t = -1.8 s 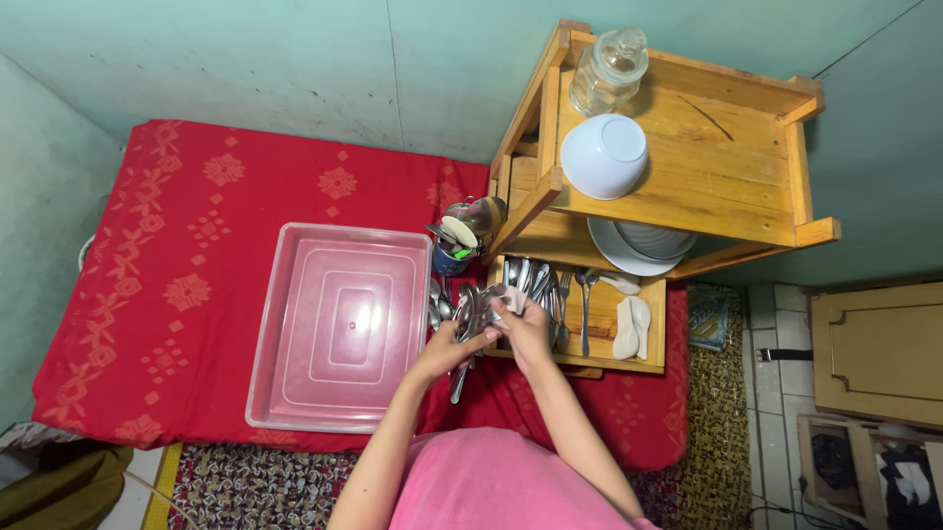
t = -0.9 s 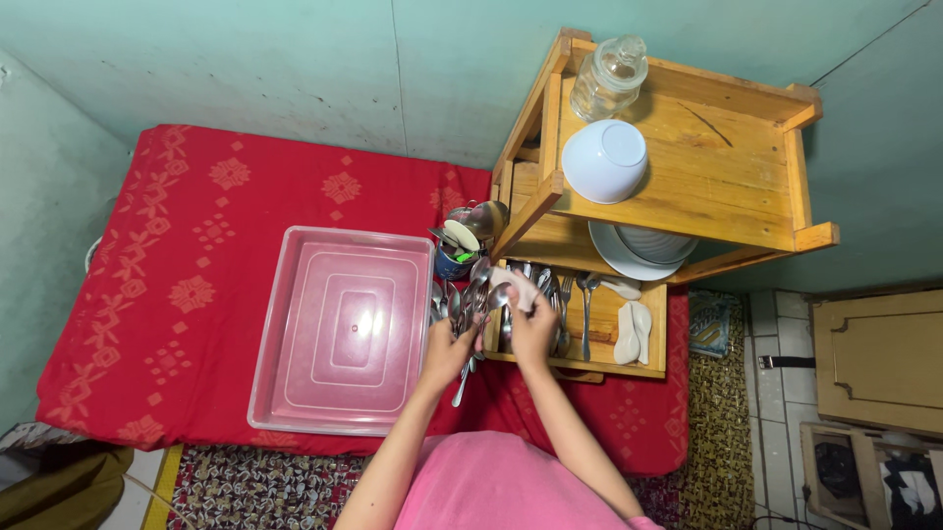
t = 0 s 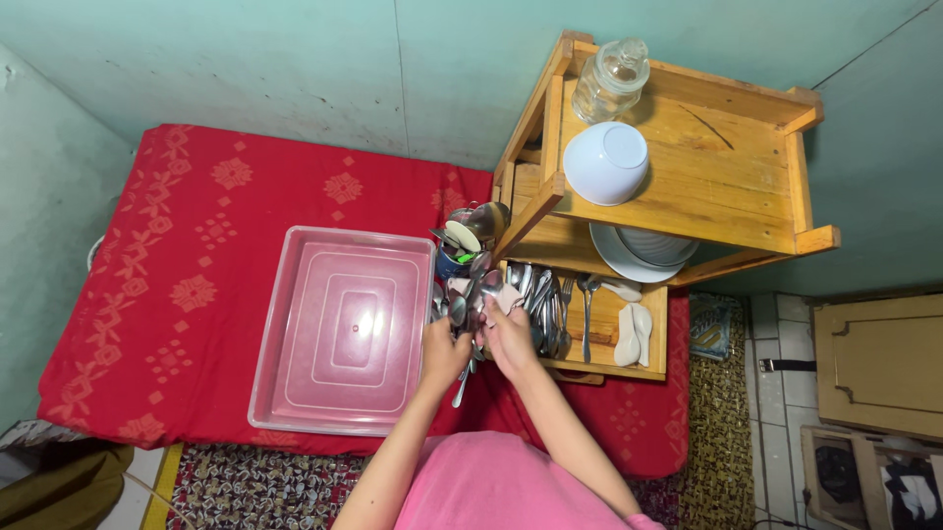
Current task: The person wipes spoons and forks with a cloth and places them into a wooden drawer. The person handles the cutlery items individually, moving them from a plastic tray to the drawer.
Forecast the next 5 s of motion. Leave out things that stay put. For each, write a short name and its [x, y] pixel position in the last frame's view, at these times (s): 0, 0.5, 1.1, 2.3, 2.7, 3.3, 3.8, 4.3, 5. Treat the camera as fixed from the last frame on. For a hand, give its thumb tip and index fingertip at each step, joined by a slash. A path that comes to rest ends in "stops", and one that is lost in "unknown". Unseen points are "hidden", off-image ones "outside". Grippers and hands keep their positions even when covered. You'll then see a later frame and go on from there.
small pale pink cloth: [504, 299] [489, 319] [515, 358] [517, 276] [485, 304] [483, 341] [509, 335] [523, 286] [510, 291]
bunch of metal spoons: [461, 305] [450, 304] [419, 289] [465, 316] [474, 318] [436, 296] [439, 300] [468, 320] [469, 314]
left hand: [469, 325]/[474, 324] [473, 311]/[466, 305] [429, 303]/[426, 303] [481, 327]/[488, 328] [480, 330]/[482, 329] [454, 290]/[450, 295] [456, 299]/[452, 309] [488, 328]/[495, 336] [487, 322]/[494, 325]
right hand: [491, 297]/[483, 295] [515, 307]/[481, 299] [520, 352]/[509, 343] [524, 287]/[526, 267] [499, 306]/[492, 301] [484, 336]/[478, 338] [521, 332]/[513, 330] [517, 291]/[520, 284] [512, 318]/[504, 291]

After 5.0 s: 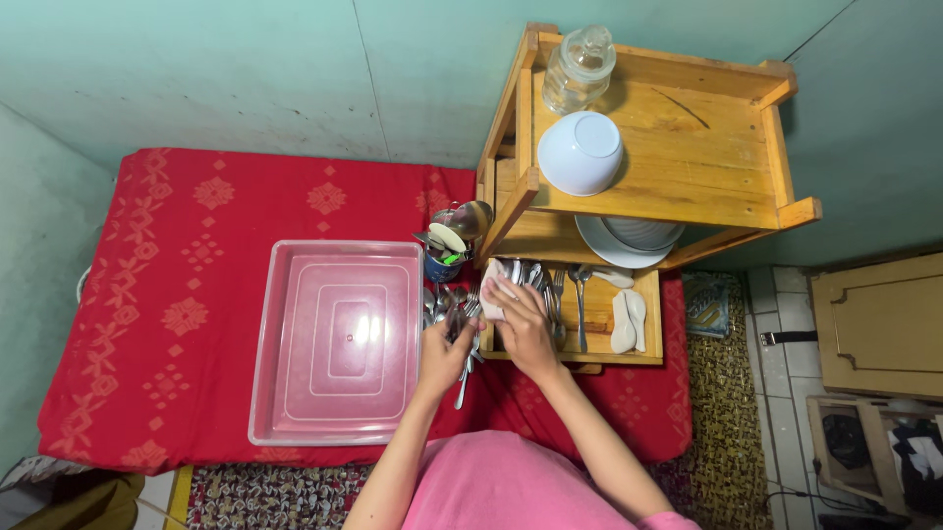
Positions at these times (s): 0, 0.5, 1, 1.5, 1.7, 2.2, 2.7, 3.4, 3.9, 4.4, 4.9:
small pale pink cloth: [494, 290] [485, 284] [488, 312] [504, 357] [501, 347] [474, 299] [521, 288] [492, 298] [484, 310] [477, 346] [496, 315]
bunch of metal spoons: [455, 317] [448, 322] [443, 325] [407, 309] [426, 309] [464, 331] [457, 319] [445, 318] [464, 331] [403, 308] [442, 311]
left hand: [473, 322]/[481, 326] [469, 324]/[477, 332] [471, 334]/[466, 309] [426, 302]/[422, 306] [439, 317]/[432, 315] [479, 351]/[501, 351] [469, 324]/[462, 346] [459, 323]/[453, 347] [478, 332]/[473, 332] [422, 295]/[425, 309] [468, 333]/[482, 337]
right hand: [498, 317]/[487, 290] [508, 290]/[496, 286] [485, 316]/[482, 315] [505, 353]/[501, 351] [508, 346]/[504, 345] [489, 298]/[477, 299] [504, 297]/[504, 296] [507, 309]/[494, 286] [485, 316]/[481, 301] [479, 347]/[471, 347] [516, 316]/[498, 316]

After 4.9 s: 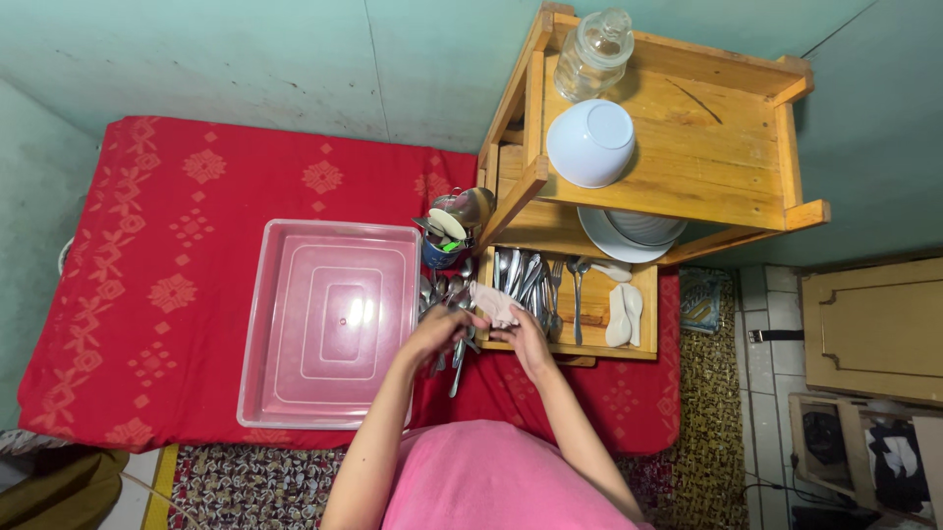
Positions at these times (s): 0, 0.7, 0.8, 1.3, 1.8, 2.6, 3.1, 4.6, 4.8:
small pale pink cloth: [494, 303] [519, 262] [484, 285] [507, 297] [490, 308] [503, 311] [491, 314] [311, 266] [311, 266]
bunch of metal spoons: [446, 305] [446, 305] [446, 305] [446, 305] [446, 305] [446, 305] [446, 305] [446, 305] [416, 295]
left hand: [465, 321]/[479, 325] [464, 309]/[475, 321] [465, 317]/[478, 326] [459, 304]/[474, 321] [467, 317]/[457, 304] [453, 283]/[446, 279] [472, 312]/[457, 335] [416, 324]/[390, 312] [398, 326]/[386, 307]
right hand: [514, 305]/[495, 304] [517, 279]/[522, 251] [499, 302]/[484, 265] [511, 290]/[498, 283] [486, 308]/[478, 311] [505, 326]/[496, 317] [472, 330]/[476, 323] [422, 298]/[451, 287] [424, 301]/[449, 283]

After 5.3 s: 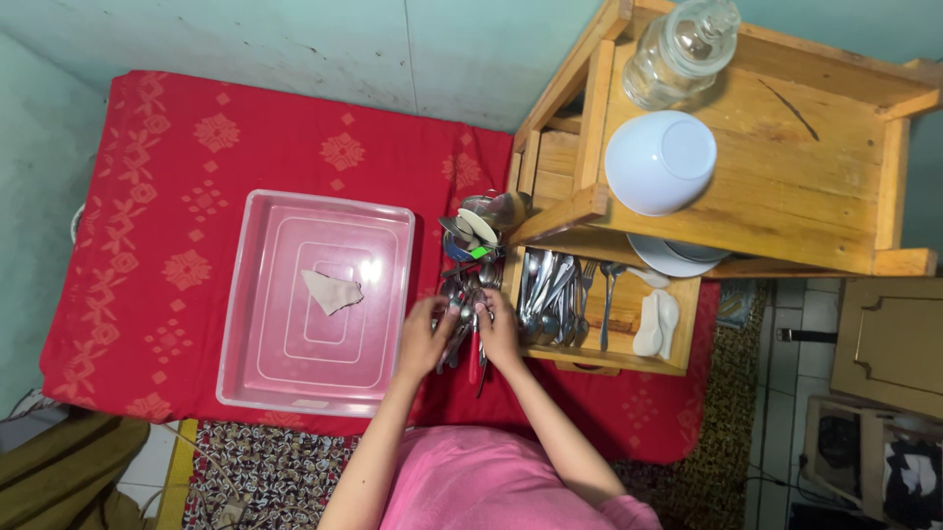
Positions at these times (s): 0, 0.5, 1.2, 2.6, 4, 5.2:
bunch of metal spoons: [460, 312] [499, 341] [432, 313] [449, 320] [409, 313] [435, 312]
red-handled spoon: [476, 353] hidden hidden [452, 349] hidden hidden
left hand: [455, 311]/[446, 302] [493, 325]/[497, 316] [425, 313]/[422, 293] [447, 290]/[455, 294] [430, 303]/[423, 300] [447, 302]/[438, 295]
right hand: [479, 305]/[482, 293] [502, 318]/[505, 315] [467, 303]/[477, 294] [483, 339]/[477, 332] [460, 319]/[469, 301] [455, 313]/[449, 305]

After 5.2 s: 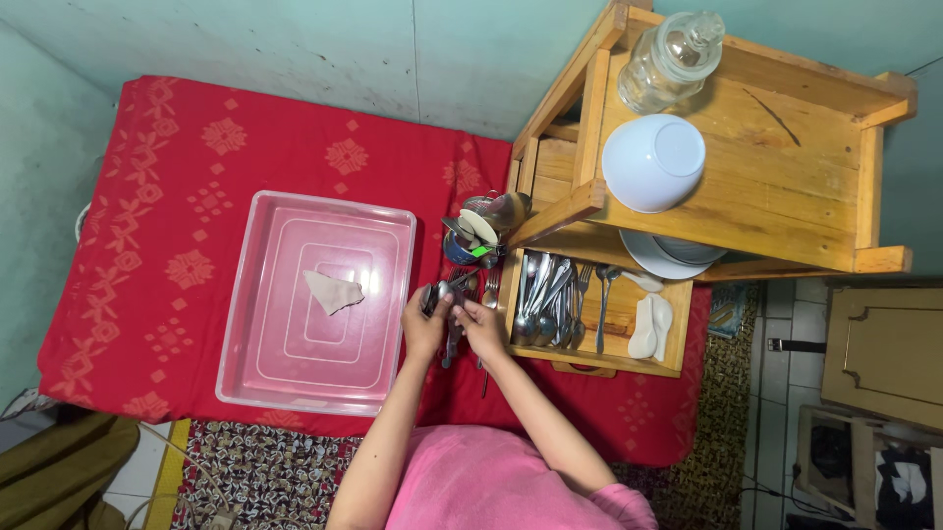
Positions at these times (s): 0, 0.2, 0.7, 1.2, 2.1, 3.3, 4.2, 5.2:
bunch of metal spoons: [439, 300] [425, 300] [425, 308] [425, 310] [415, 286] [467, 310] [460, 304] [620, 293]
left hand: [448, 297]/[439, 291] [425, 289]/[429, 283] [436, 301]/[429, 299] [434, 327]/[413, 318] [420, 290]/[421, 295] [465, 294]/[475, 314] [477, 297]/[474, 297] [479, 299]/[476, 295]
right hand: [455, 309]/[449, 302] [465, 309]/[457, 304] [440, 329]/[437, 324] [440, 329]/[455, 301] [442, 312]/[437, 314] [486, 310]/[488, 308] [485, 340]/[490, 299] [606, 303]/[616, 293]

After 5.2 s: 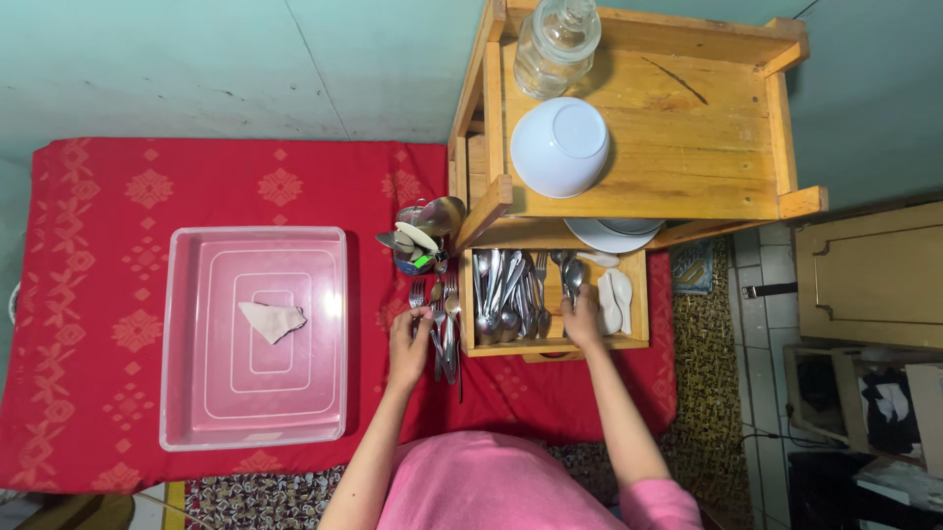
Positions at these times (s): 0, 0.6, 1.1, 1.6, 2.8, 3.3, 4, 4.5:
metal spoon: hidden hidden [425, 308] [413, 312] [417, 320] [412, 315] [375, 312] [373, 309]
small metal spoon: hidden hidden hidden hidden [434, 285] [434, 285] [440, 278] [405, 317]
left hand: [428, 316]/[426, 311] [414, 326]/[411, 325] [406, 332]/[399, 329] [409, 319]/[406, 317] [429, 348]/[409, 341] [405, 333]/[403, 334] [382, 326]/[375, 324] [398, 320]/[402, 318]
right hand: [561, 294]/[570, 281] [563, 293]/[586, 287] [568, 308]/[588, 285] [530, 312]/[536, 298] [477, 350]/[471, 344] [466, 350]/[460, 343] [431, 291]/[431, 289] [409, 342]/[415, 316]

